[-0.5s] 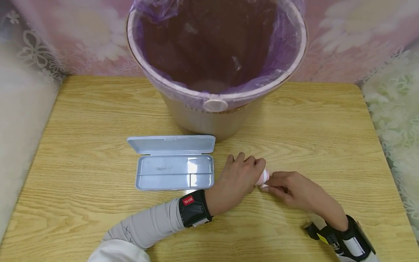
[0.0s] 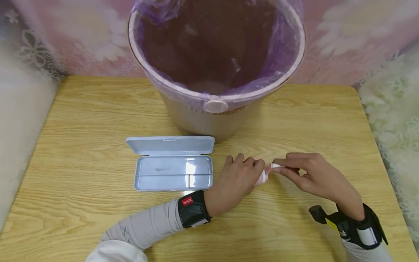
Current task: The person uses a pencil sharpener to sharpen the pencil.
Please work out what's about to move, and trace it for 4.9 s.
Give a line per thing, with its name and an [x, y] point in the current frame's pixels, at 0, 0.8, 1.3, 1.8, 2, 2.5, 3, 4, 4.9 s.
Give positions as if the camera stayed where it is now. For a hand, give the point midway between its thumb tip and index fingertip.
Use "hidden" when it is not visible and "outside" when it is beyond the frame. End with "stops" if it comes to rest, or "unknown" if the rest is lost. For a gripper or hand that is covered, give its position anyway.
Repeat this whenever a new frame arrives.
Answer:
right hand: [276, 170] [267, 166] [268, 182] [276, 195] [279, 178] [269, 160] [267, 179] [275, 193] [269, 160]

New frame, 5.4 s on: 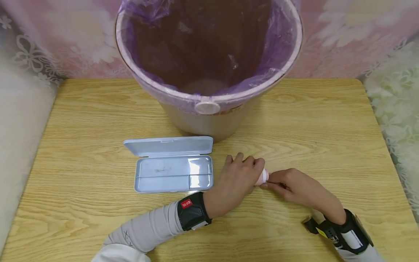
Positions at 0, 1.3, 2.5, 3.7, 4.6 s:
right hand: [269, 188] [269, 159] [275, 197] [267, 171] [276, 196]

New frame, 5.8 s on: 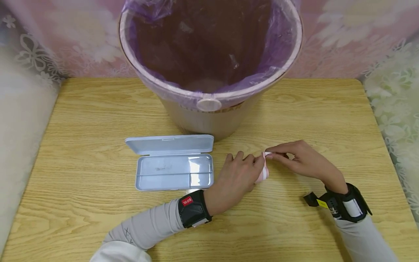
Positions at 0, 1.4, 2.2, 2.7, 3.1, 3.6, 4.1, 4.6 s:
right hand: [271, 156] [280, 189] [270, 158] [269, 178] [269, 191] [276, 197] [276, 161] [267, 166]

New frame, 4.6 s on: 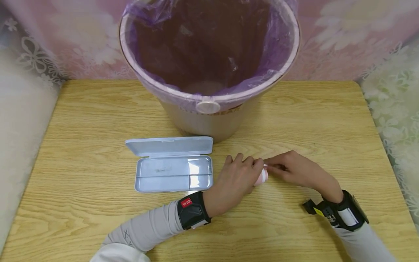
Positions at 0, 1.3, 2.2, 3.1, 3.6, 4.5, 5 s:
right hand: [267, 167] [279, 175] [267, 173] [279, 181] [272, 160] [269, 197] [278, 188]

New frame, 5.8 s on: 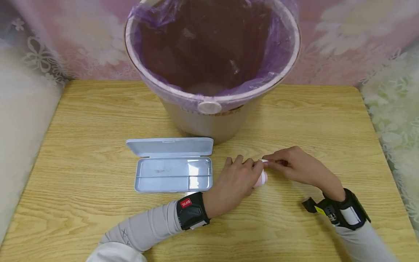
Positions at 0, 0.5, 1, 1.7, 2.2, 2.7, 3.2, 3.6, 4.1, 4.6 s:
right hand: [267, 165] [267, 179] [272, 202] [274, 201] [277, 191] [267, 165] [270, 188] [272, 201] [279, 191] [277, 174]

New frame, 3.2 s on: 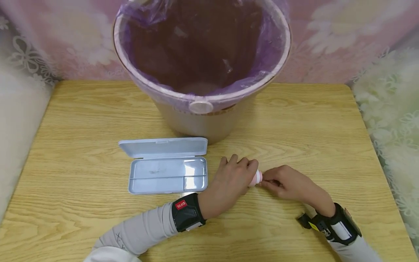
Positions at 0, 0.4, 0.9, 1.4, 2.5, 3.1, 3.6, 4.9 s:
right hand: [264, 186] [267, 199] [273, 189] [271, 172] [263, 194] [271, 192] [272, 173] [271, 194]

